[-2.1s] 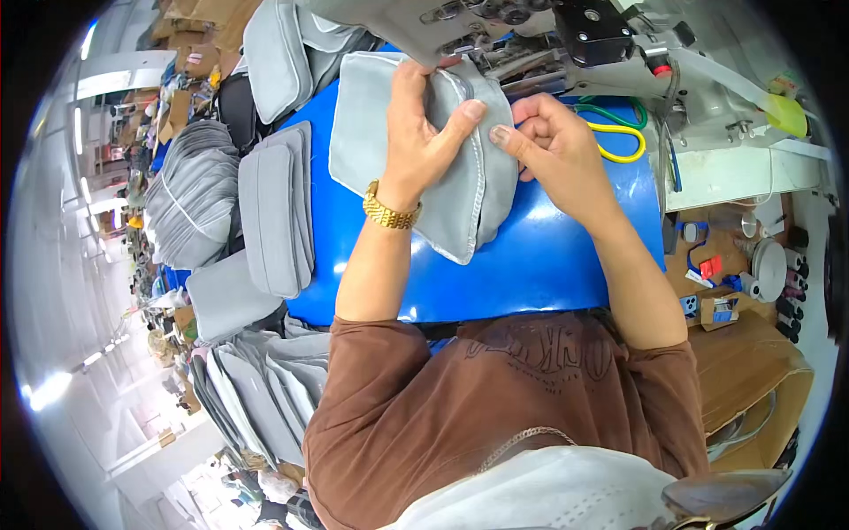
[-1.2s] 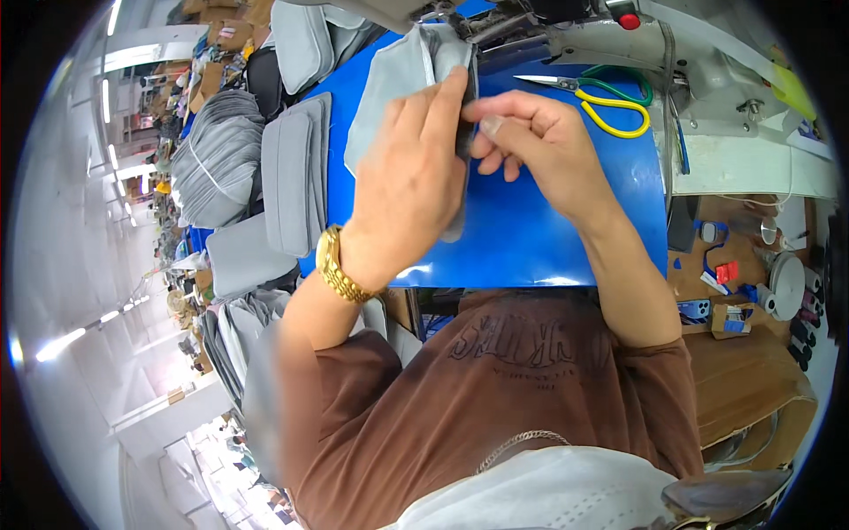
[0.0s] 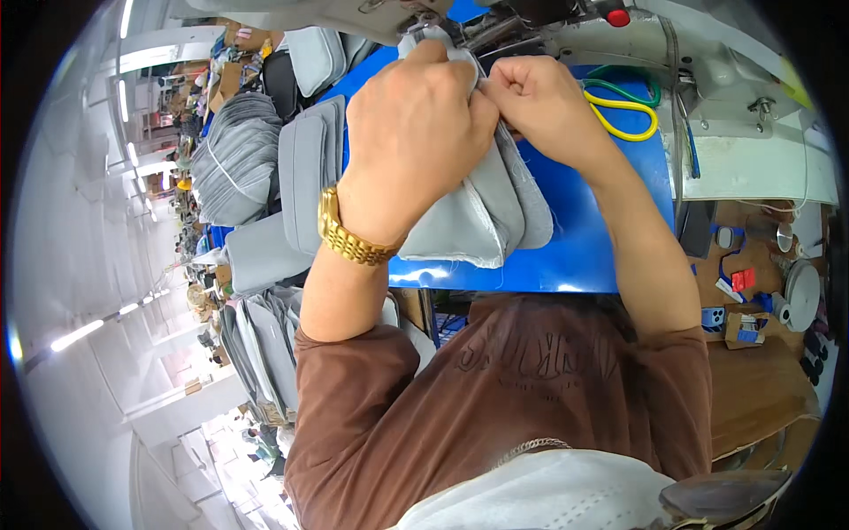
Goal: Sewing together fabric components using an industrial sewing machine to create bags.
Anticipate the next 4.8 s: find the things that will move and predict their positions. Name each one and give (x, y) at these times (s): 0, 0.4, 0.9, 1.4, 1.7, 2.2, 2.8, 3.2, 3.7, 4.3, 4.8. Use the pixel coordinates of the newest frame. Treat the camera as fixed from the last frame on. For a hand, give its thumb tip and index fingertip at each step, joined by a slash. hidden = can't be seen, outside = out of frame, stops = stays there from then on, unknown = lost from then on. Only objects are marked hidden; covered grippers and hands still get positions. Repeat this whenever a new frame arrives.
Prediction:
gray fabric sleeve bag: (478, 199) (435, 135) (433, 153) (445, 134) (438, 102) (411, 64) (373, 103) (442, 71) (377, 125) (433, 54) (439, 262)
left hand: (472, 98)/(465, 76) (579, 271)/(554, 188) (414, 214)/(430, 161) (480, 201)/(500, 174) (472, 161)/(485, 126) (461, 109)/(470, 77) (471, 85)/(474, 69) (448, 121)/(456, 89) (459, 91)/(469, 58) (459, 83)/(463, 71) (476, 71)/(462, 59)
right hand: (482, 95)/(503, 115) (489, 204)/(495, 202) (506, 185)/(516, 217) (512, 183)/(501, 208) (505, 137)/(503, 167) (484, 91)/(498, 125) (458, 134)/(466, 151) (456, 119)/(451, 148) (470, 93)/(452, 117) (458, 91)/(457, 127) (466, 81)/(456, 111)

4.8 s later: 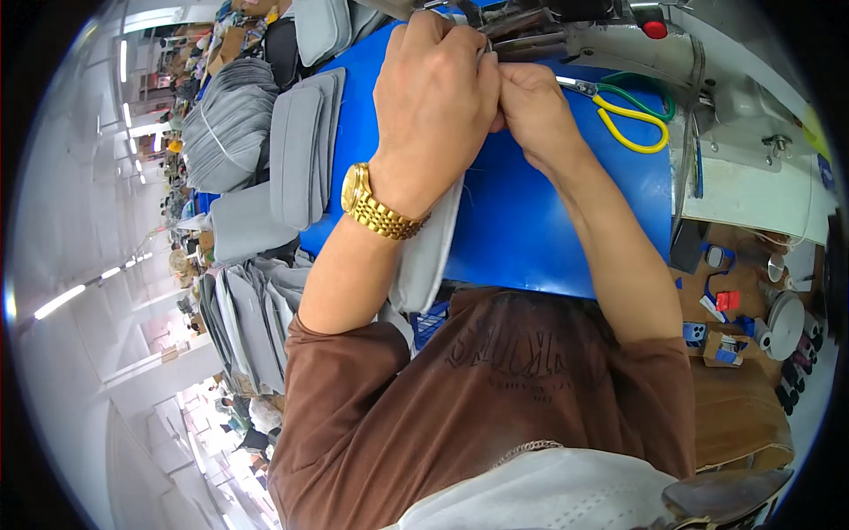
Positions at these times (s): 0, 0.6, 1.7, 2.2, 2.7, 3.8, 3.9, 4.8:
gray fabric sleeve bag: (427, 252) (471, 218) (473, 186) (485, 188) (481, 168) (478, 106) (476, 110) (460, 71)
left hand: (490, 58)/(477, 44) (502, 73)/(470, 48) (450, 45)/(446, 60) (464, 36)/(446, 52) (454, 14)/(447, 26) (496, 165)/(481, 106) (490, 141)/(478, 86) (468, 37)/(463, 13)
right hand: (477, 67)/(462, 96) (494, 72)/(497, 86) (499, 79)/(488, 81) (502, 84)/(497, 84) (497, 69)/(488, 60) (519, 125)/(527, 163) (515, 105)/(524, 143) unknown

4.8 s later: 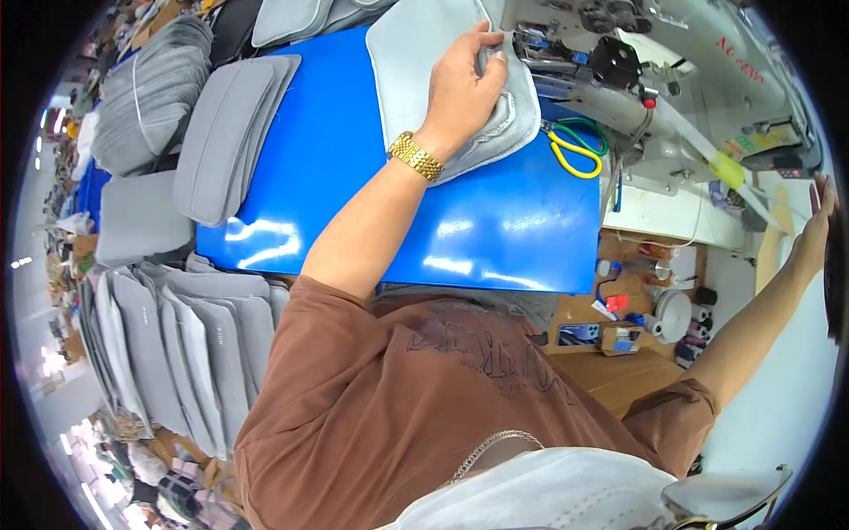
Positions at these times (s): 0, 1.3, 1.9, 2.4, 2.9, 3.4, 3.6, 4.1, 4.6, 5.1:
gray fabric sleeve bag: (431, 86) (419, 57) (249, 122) (272, 115) outside stops
gray fabric panel with logo: (139, 351) (139, 351) (139, 351) (139, 351) (139, 351) (139, 351) (139, 351) (139, 351) (156, 370) (418, 204)
left hand: (501, 61)/(498, 41) (465, 97)/(491, 63) (205, 183)/(184, 160) (187, 205)/(188, 180) (217, 2)/(219, 7) (406, 155)/(396, 135) (402, 200)/(394, 179) (168, 332)/(152, 322) (163, 346)/(152, 339) (329, 246)/(353, 234)

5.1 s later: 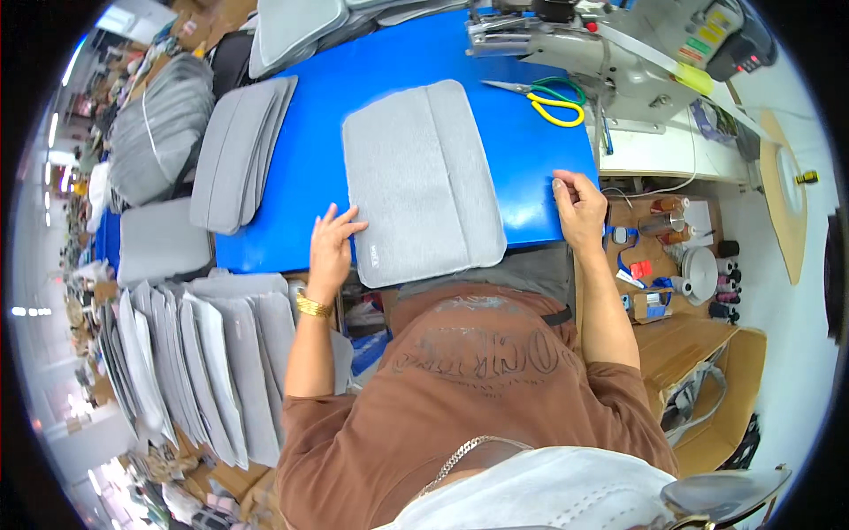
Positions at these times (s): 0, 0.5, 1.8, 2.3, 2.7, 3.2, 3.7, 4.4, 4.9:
gray fabric panel with logo: (422, 183) (421, 177) (421, 177) (421, 177) (421, 177) (421, 177) (421, 177) (410, 216) (410, 216)
gray zippered fabric loop: hidden hidden (737, 422) (780, 295) (686, 244) (394, 183) (463, 177) (464, 207) (467, 204)
left hand: (341, 231)/(363, 216) (457, 166)/(454, 132) (477, 166)/(485, 143) (671, 199)/(704, 130) (495, 236)/(514, 229) (234, 25)/(248, 8) (445, 112)/(469, 100) (460, 158)/(455, 153) (472, 150)/(471, 148)
right hand: (558, 182)/(558, 175) (723, 293)/(731, 282) (793, 426)/(791, 419) unknown

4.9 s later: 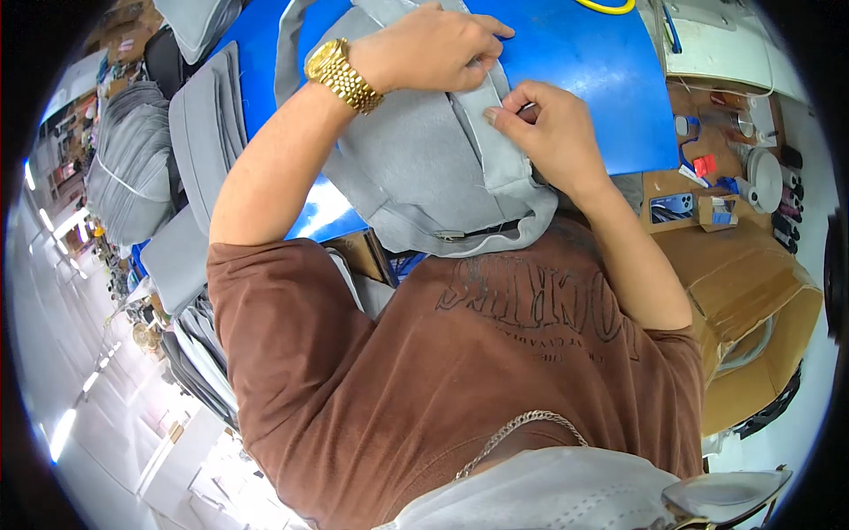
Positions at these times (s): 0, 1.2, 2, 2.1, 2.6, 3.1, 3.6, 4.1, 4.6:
gray fabric panel with logo: (424, 152) (371, 171) (371, 174) (371, 176) (379, 78) (415, 35) (403, 11) outside (480, 15)
gray zippered fabric loop: (491, 139) (449, 146) (445, 149) (450, 149) (450, 28) outside outside outside (447, 4)
left hand: (480, 63)/(477, 58) (380, 63)/(356, 61) (382, 72)/(378, 65) (386, 68)/(379, 64) outside outside outside outside outside
right hand: (490, 117)/(510, 116) (435, 110)/(471, 114) (433, 108)/(457, 105) (434, 113)/(455, 108) outside/(457, 4) outside outside outside outside

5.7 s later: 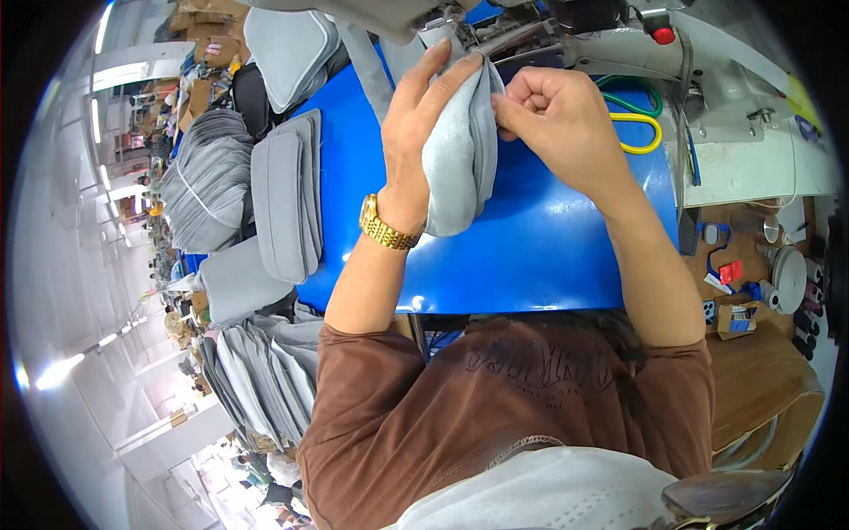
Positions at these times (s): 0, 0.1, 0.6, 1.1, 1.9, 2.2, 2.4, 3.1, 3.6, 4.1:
gray fabric panel with logo: (487, 139) (484, 140) (484, 102) (476, 128) (498, 201) (515, 206) (528, 201) (518, 155) (506, 176) (458, 163)
gray zippered fabric loop: (454, 152) (450, 153) (444, 177) (449, 163) (458, 181) (460, 191) (468, 186) (495, 202) (452, 234) (469, 224)
left hand: (482, 108)/(478, 59) (487, 113)/(479, 63) (485, 138)/(474, 98) (497, 133)/(474, 74) (478, 113)/(474, 79) (487, 124)/(476, 85) (487, 131)/(482, 90) (509, 229)/(510, 179) (495, 241)/(472, 211) (505, 242)/(496, 219)
right hand: (488, 106)/(503, 112) (484, 105)/(499, 114) (472, 123)/(495, 132) (466, 103)/(483, 113) (483, 101)/(515, 114) (494, 104)/(514, 126) (501, 105)/(532, 121) (527, 249)/(558, 245) (520, 247)/(534, 232) (495, 161)/(511, 157)

